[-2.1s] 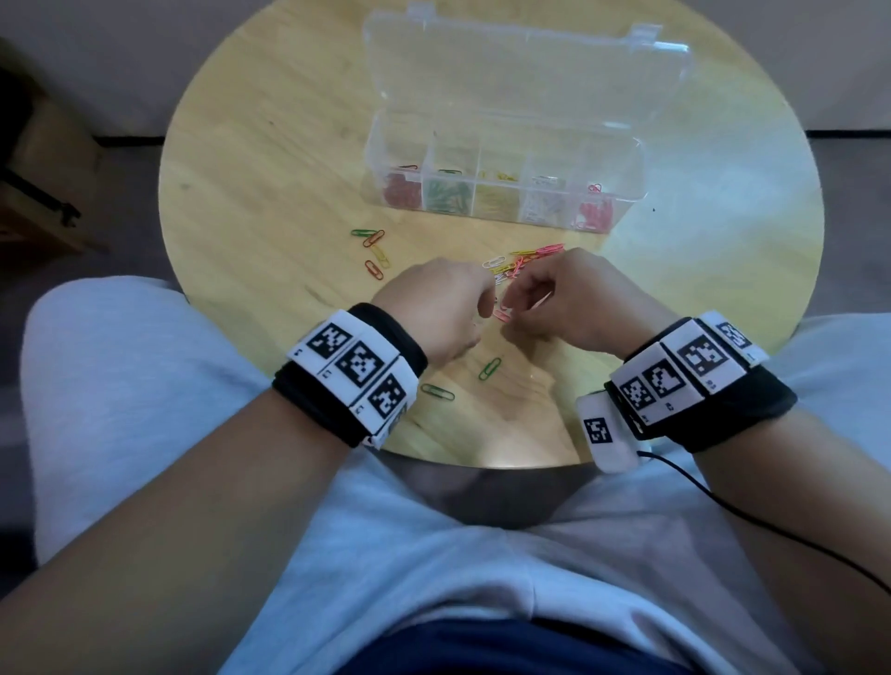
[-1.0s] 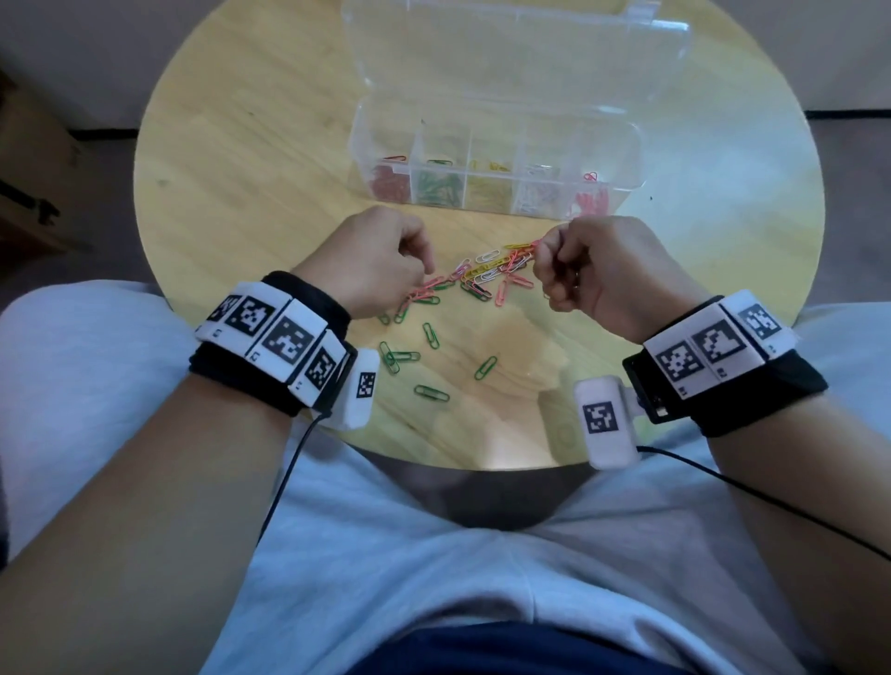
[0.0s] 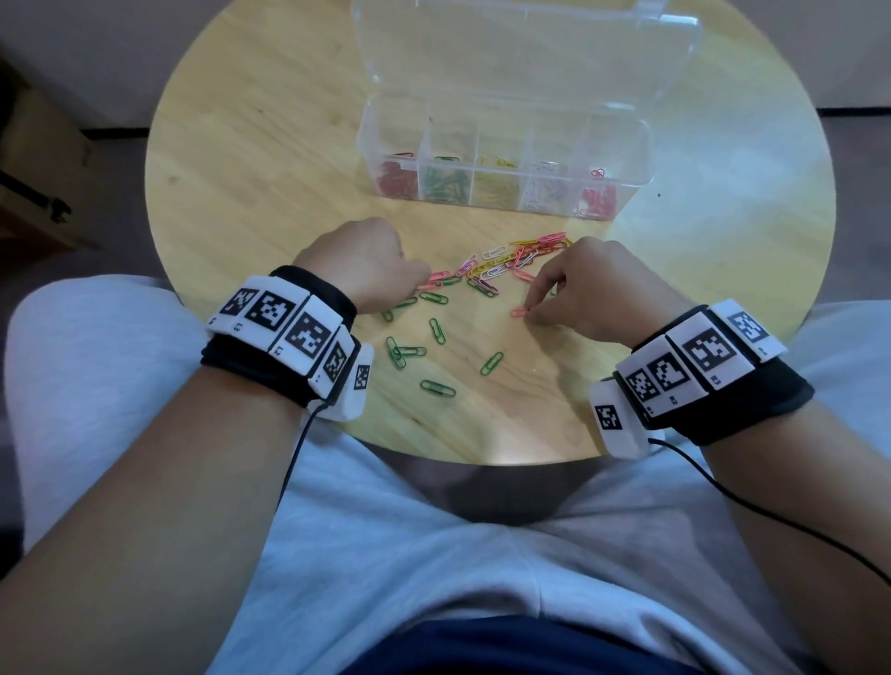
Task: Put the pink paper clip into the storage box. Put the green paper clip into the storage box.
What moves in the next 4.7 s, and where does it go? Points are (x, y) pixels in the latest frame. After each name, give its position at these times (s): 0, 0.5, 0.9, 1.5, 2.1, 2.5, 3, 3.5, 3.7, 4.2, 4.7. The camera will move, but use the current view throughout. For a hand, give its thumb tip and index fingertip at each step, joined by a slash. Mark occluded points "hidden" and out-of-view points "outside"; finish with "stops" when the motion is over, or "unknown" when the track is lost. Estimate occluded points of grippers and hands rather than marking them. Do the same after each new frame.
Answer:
left hand: (418, 268)/(392, 290) (409, 244)/(403, 291) (428, 234)/(444, 261) (572, 144)/(568, 188) (678, 96)/(658, 127) (646, 98)/(646, 119) (481, 278)/(475, 280) (444, 319)/(447, 306) (448, 349)/(449, 329) (449, 379)/(458, 376) (388, 287)/(395, 303)
right hand: (521, 315)/(530, 311) (559, 267)/(576, 284) (637, 207)/(633, 198) (728, 12)/(683, 69) outside/(718, 41) (693, 65)/(691, 84) (580, 269)/(572, 256) (548, 304)/(541, 283) (502, 374)/(490, 355) (501, 360)/(498, 357) (506, 307)/(495, 317)

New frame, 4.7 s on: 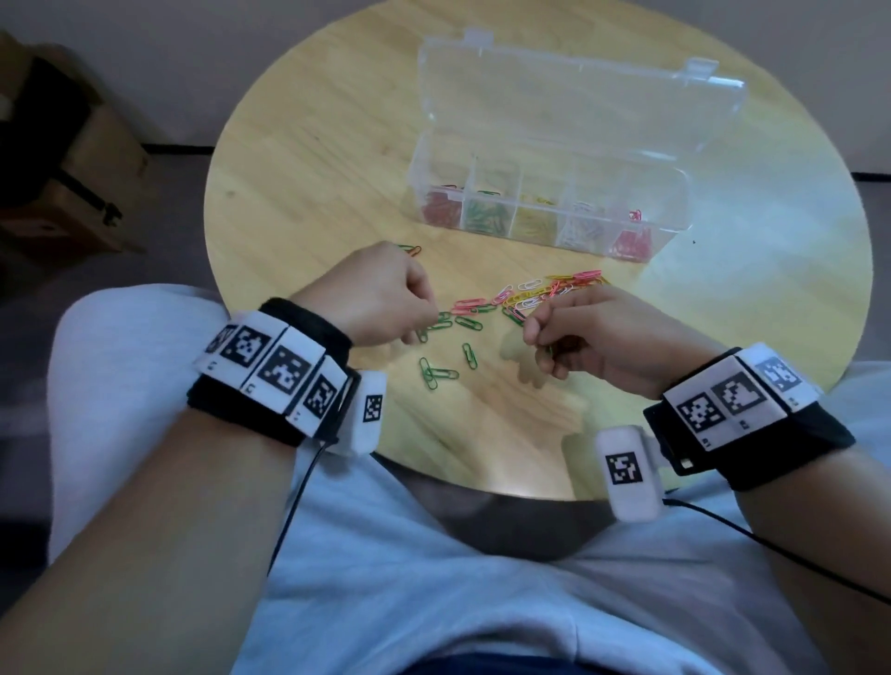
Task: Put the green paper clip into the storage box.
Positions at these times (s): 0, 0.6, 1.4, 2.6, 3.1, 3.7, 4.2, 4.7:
green paper clip: (469, 356) (468, 348) (583, 296) hidden hidden hidden hidden hidden
left hand: (430, 308)/(435, 325) (434, 368)/(411, 360) (445, 314)/(420, 332) (425, 286)/(438, 326) (442, 229)/(466, 256) (491, 111)/(504, 146) (487, 175)/(495, 184) (433, 329)/(425, 313)
right hand: (542, 337)/(533, 346) (462, 357)/(476, 353) (568, 293)/(579, 306) (478, 362)/(510, 374) (564, 151)/(588, 136) (532, 73)/(526, 104) (578, 252)/(566, 257) (510, 344)/(496, 333)

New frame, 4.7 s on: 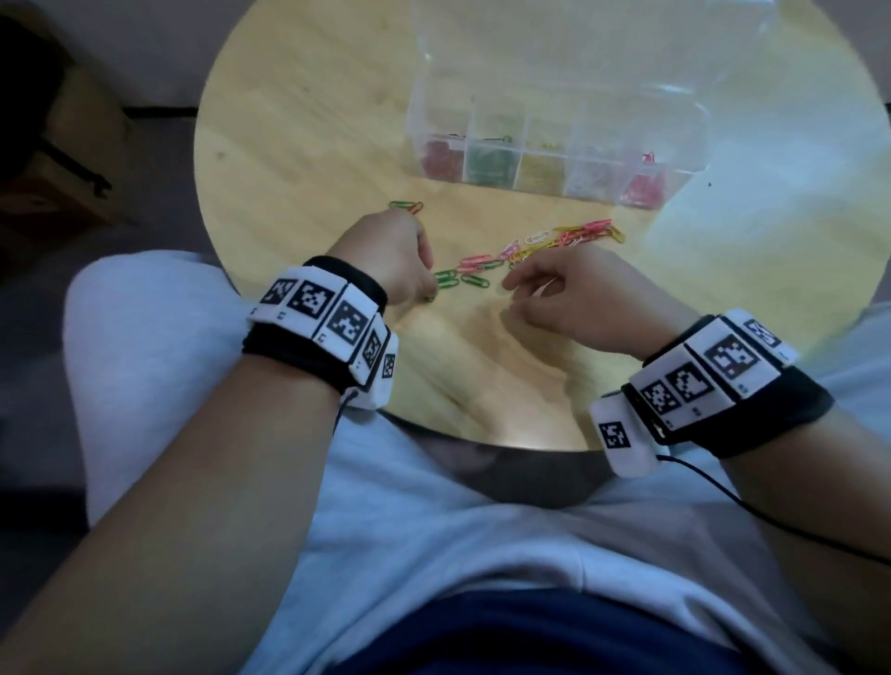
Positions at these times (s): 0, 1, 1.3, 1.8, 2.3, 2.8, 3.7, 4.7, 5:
green paper clip: (475, 281) (475, 281) (475, 281) (475, 281) (475, 281) (484, 323) hidden hidden hidden
left hand: (440, 289)/(432, 273) (456, 284)/(459, 275) (456, 285)/(442, 298) (429, 244)/(439, 277) (374, 188)/(409, 188) (353, 180)/(389, 176) (396, 240)/(365, 235) (441, 214)/(437, 255) (441, 227)/(442, 262)
right hand: (520, 301)/(504, 290) (499, 338)/(506, 331) (505, 352)/(516, 335) (498, 345)/(525, 338) (521, 295)/(497, 296) (483, 333)/(487, 319) (504, 228)/(533, 256) (496, 314)/(522, 298) (503, 322)/(539, 315)

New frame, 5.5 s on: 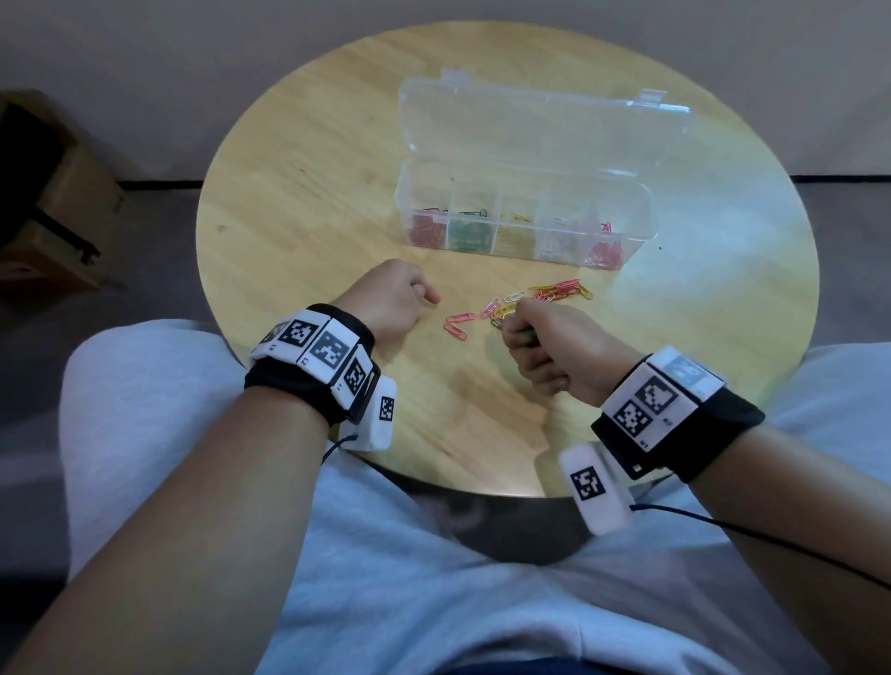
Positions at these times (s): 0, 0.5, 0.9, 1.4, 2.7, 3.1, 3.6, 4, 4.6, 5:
pink paper clip: (545, 317) (545, 317) (545, 317) (545, 317) (550, 361) (548, 366) hidden hidden hidden hidden
pink paper clip: (455, 331) (455, 331) (455, 331) (455, 331) (456, 349) hidden hidden hidden hidden hidden
pink paper clip: hidden hidden hidden hidden (569, 283) (569, 283) (569, 283) (548, 292) (539, 322) (552, 300)
left hand: (418, 285)/(438, 299) (430, 281)/(448, 314) (436, 277)/(450, 306) (505, 171)/(497, 173) (459, 343)/(466, 319) (459, 354)/(471, 348) (452, 325)/(459, 329) (466, 316)/(471, 320) (461, 322)/(442, 339) (465, 320)/(448, 334)
right hand: (516, 332)/(541, 329) (469, 208)/(478, 218) (443, 140)/(449, 171) (594, 221)/(594, 207) (543, 365)/(558, 353) (549, 374)/(559, 372) (585, 321)/(605, 315) (557, 282)/(545, 288) (544, 329)/(551, 327) (555, 298)/(559, 303)

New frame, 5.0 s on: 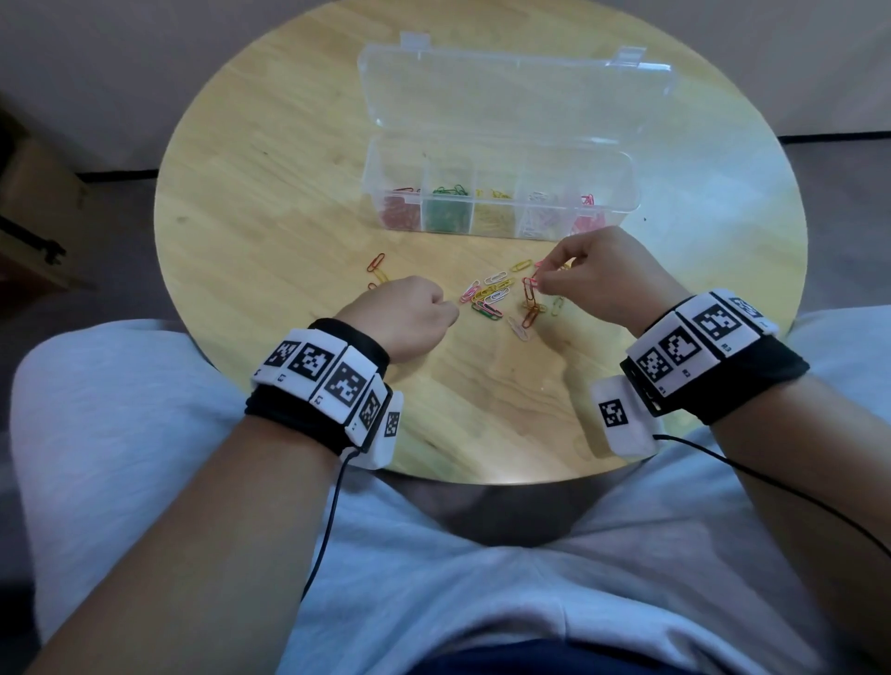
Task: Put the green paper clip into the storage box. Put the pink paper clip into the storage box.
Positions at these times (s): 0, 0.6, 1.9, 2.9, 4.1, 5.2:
left hand: (444, 306)/(426, 322) (455, 317)/(434, 334) (474, 335)/(449, 358) (566, 219)/(566, 239) (611, 153)/(626, 172) (486, 319)/(494, 300)
right hand: (537, 278)/(542, 282) (538, 293)/(532, 290) (564, 263)/(588, 269) (653, 93)/(647, 98) (678, 142)/(657, 155) (547, 282)/(558, 284)

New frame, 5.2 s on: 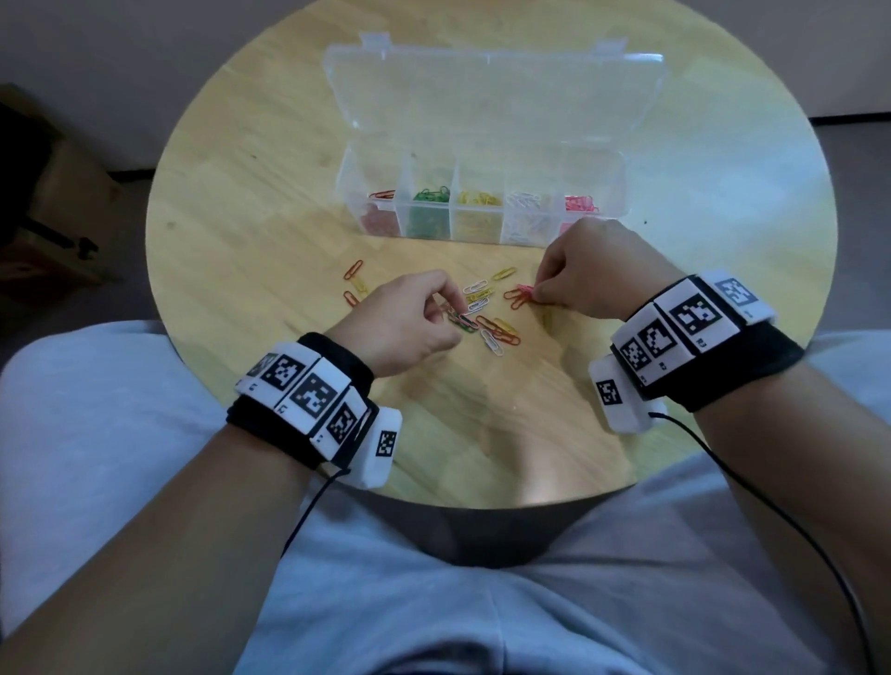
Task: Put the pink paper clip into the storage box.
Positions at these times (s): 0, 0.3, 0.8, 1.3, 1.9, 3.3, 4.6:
pink paper clip: hidden hidden hidden (451, 297) (450, 301) (458, 239) hidden
left hand: (457, 332)/(466, 312) (471, 322)/(476, 311) (467, 335)/(460, 328) (445, 301)/(451, 288) (442, 298)/(448, 298) (464, 244)/(442, 275) (617, 159)/(629, 161)
right hand: (527, 292)/(538, 294) (523, 295)/(536, 301) (542, 296)/(547, 296) (555, 233)/(561, 248) (506, 303)/(525, 302) (634, 129)/(649, 129) (656, 89)/(648, 103)

